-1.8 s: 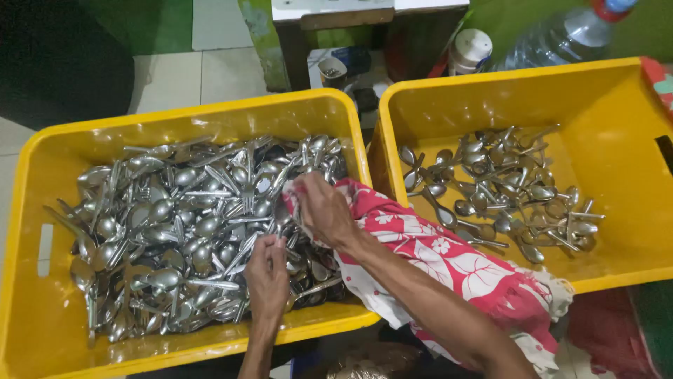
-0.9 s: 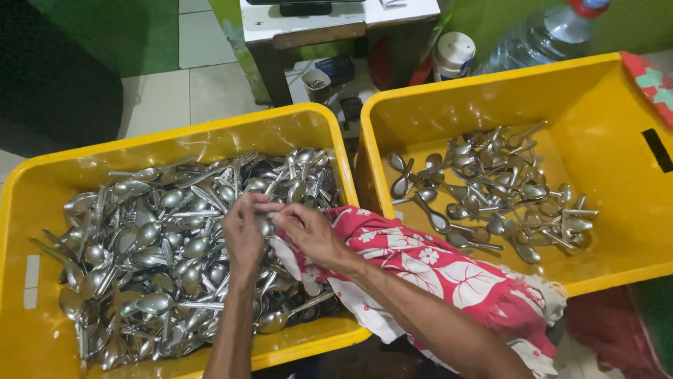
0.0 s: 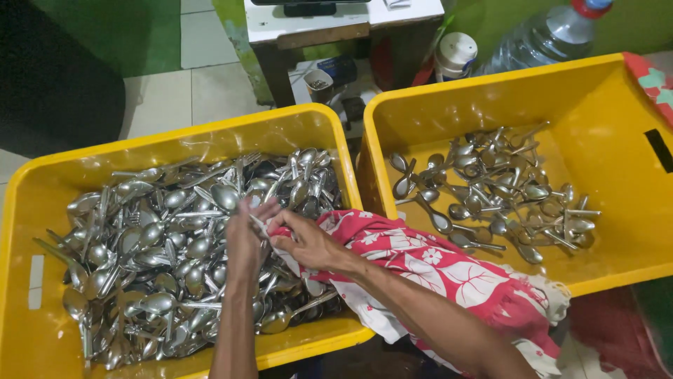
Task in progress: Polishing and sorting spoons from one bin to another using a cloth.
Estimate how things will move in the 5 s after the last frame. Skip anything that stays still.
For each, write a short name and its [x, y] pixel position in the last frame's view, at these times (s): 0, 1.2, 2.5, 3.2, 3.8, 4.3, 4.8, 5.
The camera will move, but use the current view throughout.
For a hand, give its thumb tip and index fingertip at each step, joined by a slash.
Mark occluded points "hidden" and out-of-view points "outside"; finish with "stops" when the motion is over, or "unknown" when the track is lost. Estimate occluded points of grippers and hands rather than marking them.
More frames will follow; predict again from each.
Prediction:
red and white floral cloth: [436, 276] [444, 274] [440, 279] [443, 281] [439, 275] [436, 275] [420, 269] [408, 261]
steel spoon: [247, 213] [280, 244] [292, 168] hidden hidden hidden hidden hidden
steel spoon: hidden hidden hidden hidden hidden [216, 242] [287, 269] [277, 274]
left hand: [238, 202]/[251, 197] [283, 257]/[289, 253] [239, 149]/[256, 143] [226, 168]/[228, 164] [195, 194]/[194, 193] [187, 232]/[190, 236] [287, 245]/[295, 248] [267, 248]/[274, 254]
right hand: [278, 247]/[274, 237] [280, 217]/[267, 216] [287, 275]/[284, 268] [292, 270]/[296, 267] [289, 274]/[293, 261] [295, 225]/[301, 232] [312, 203]/[313, 216] [304, 198]/[318, 154]

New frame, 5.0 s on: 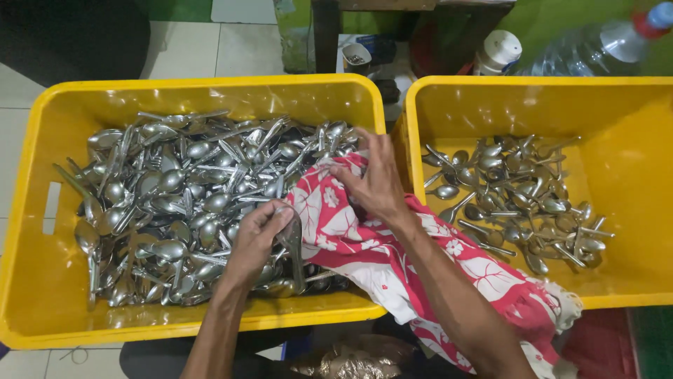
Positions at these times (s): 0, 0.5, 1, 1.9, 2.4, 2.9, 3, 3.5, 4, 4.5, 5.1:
red and white floral cloth: [426, 253] [430, 265] [445, 264] [454, 281] [440, 269] [440, 271] [438, 270] [442, 268] [448, 264] [448, 256] [446, 247]
steel spoon: [293, 244] [323, 200] [320, 260] [332, 268] [304, 227] [278, 195] [278, 196] [276, 174] [286, 169] [297, 171] [305, 174]
left hand: [288, 216]/[293, 224] [313, 169]/[320, 178] [306, 223]/[310, 231] [328, 231]/[328, 236] [278, 196]/[285, 203] [262, 172]/[269, 177] [261, 171]/[266, 176] [260, 179]/[258, 178] [303, 183]/[319, 184] [291, 188]/[306, 195] [303, 185]/[315, 199]
right hand: [331, 173]/[353, 131] [333, 205]/[321, 207] [340, 191]/[329, 184] [352, 201]/[351, 201] [328, 204]/[327, 216] [305, 221]/[305, 233] [302, 226]/[290, 207] [309, 212]/[299, 212] [317, 211]/[308, 208] [339, 168]/[346, 158] [318, 179]/[316, 182]

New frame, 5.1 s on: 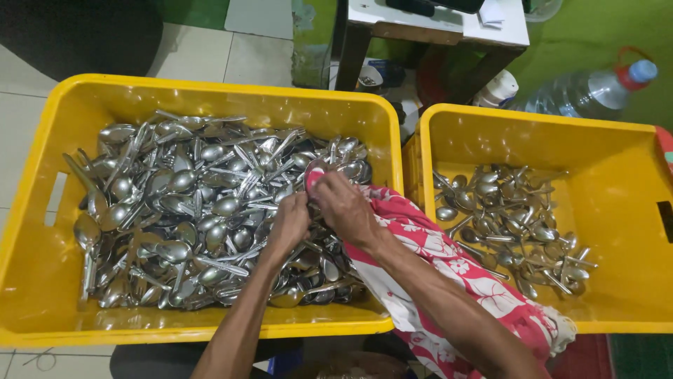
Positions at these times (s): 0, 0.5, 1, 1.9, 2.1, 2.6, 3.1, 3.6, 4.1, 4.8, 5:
red and white floral cloth: [442, 268] [445, 274] [447, 280] [448, 289] [446, 287] [437, 285] [439, 287] [441, 289] [450, 286] [451, 287] [442, 288]
steel spoon: [308, 187] [313, 191] [297, 179] [313, 197] [319, 198] [296, 215] [273, 210] [282, 197] [297, 198] [310, 198] [273, 203]
left hand: [305, 197]/[315, 213] [308, 209]/[315, 220] [294, 193]/[303, 197] [314, 214]/[316, 214] [336, 220]/[321, 209] [282, 176]/[301, 169] [244, 170]/[270, 173] [270, 180]/[289, 172] [299, 188]/[313, 184] [324, 202]/[338, 205] [262, 193]/[271, 185]
right hand: [321, 193]/[319, 196] [323, 173]/[324, 180] [346, 172]/[347, 164] [324, 182]/[328, 166] [332, 185]/[331, 174] [315, 187]/[309, 177] [320, 218]/[309, 214] [296, 219]/[301, 232] [305, 200]/[305, 199] [323, 186]/[320, 179] [318, 202]/[315, 203]

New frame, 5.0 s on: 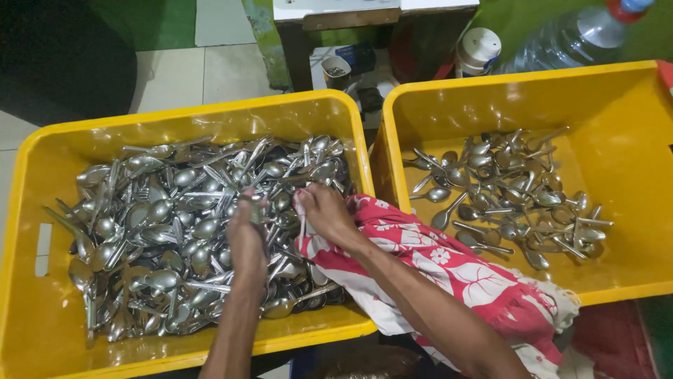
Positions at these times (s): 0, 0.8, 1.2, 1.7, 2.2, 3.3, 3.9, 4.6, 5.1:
red and white floral cloth: [442, 268] [437, 275] [444, 271] [434, 270] [426, 275] [428, 273] [433, 264] stops
steel spoon: [257, 211] [569, 168] stops
steel fork: hidden hidden [250, 224] [244, 252] [253, 213] [253, 178] [284, 192] [273, 225] [284, 222]
left hand: [241, 204]/[251, 193] [231, 204]/[213, 199] [255, 215]/[257, 218] [187, 253]/[199, 255] [249, 211]/[257, 214] [273, 192]/[284, 184] [277, 229]/[293, 241] [272, 238]/[284, 236] [285, 245]/[297, 247]
right hand: [303, 201]/[301, 202] [295, 211]/[283, 203] [298, 186]/[293, 178] [306, 179]/[304, 178] [277, 230]/[272, 229] [283, 206]/[284, 207] [282, 202]/[278, 200] [286, 202]/[293, 203] [315, 165]/[313, 169]

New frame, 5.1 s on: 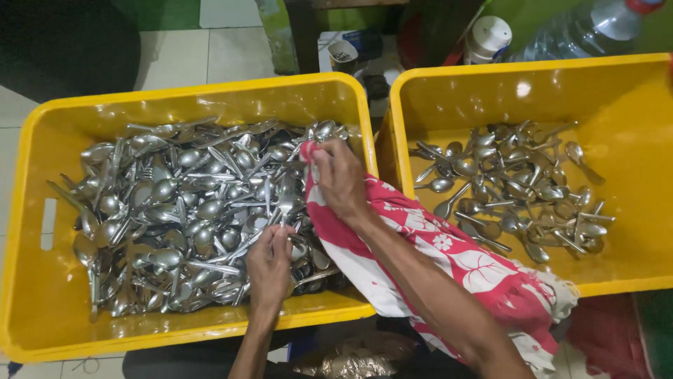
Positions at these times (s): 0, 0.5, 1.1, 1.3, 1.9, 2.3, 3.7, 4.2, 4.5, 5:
red and white floral cloth: [436, 258] [431, 265] [427, 263] [427, 264] [436, 269] [431, 263] [432, 260] [460, 266] [426, 275] [422, 271]
steel fork: [285, 208] [263, 209] [264, 209] [238, 189] [256, 215] [282, 206] hidden hidden hidden hidden
left hand: [286, 231]/[297, 234] [262, 216]/[267, 231] [246, 188]/[274, 191] [224, 182]/[255, 195] [223, 196]/[245, 191] [273, 225]/[292, 225] [312, 233]/[333, 248] [451, 299]/[420, 211] [371, 239]/[378, 229] [354, 228]/[359, 244]
right hand: [318, 151]/[316, 156] [282, 205]/[282, 205] [283, 208]/[274, 218] [269, 225]/[279, 235] [285, 220]/[291, 229] [285, 179]/[293, 184] [479, 193]/[450, 183] [456, 197]/[450, 172] [434, 279]/[400, 215] [478, 265]/[455, 232]

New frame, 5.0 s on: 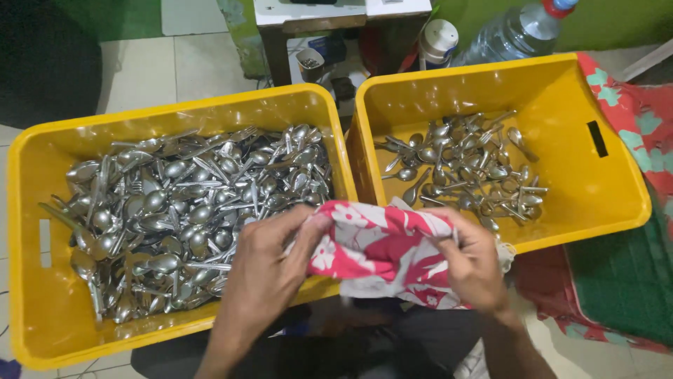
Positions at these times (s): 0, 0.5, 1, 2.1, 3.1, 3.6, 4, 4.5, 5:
red and white floral cloth: [389, 253] [415, 270] [483, 296] [409, 247] [407, 252] [395, 252] [405, 247] [404, 257] [404, 257]
steel spoon: hidden hidden hidden hidden [282, 231] [282, 216] [289, 215] [283, 224] [299, 251]
left hand: [326, 221]/[333, 234] [425, 324]/[399, 227] [410, 301]/[407, 259] [224, 214]/[224, 221] [277, 245]/[287, 252] [274, 245]/[287, 256] [283, 246]/[294, 251] [278, 232]/[289, 233] [286, 214]/[296, 224]
right hand: [437, 243]/[416, 217] [469, 303]/[434, 269] [591, 288]/[553, 316] [326, 180]/[315, 164] [286, 210]/[290, 207] [298, 208]/[293, 202] [314, 186]/[312, 178] [282, 223]/[284, 218] [283, 230]/[284, 218]

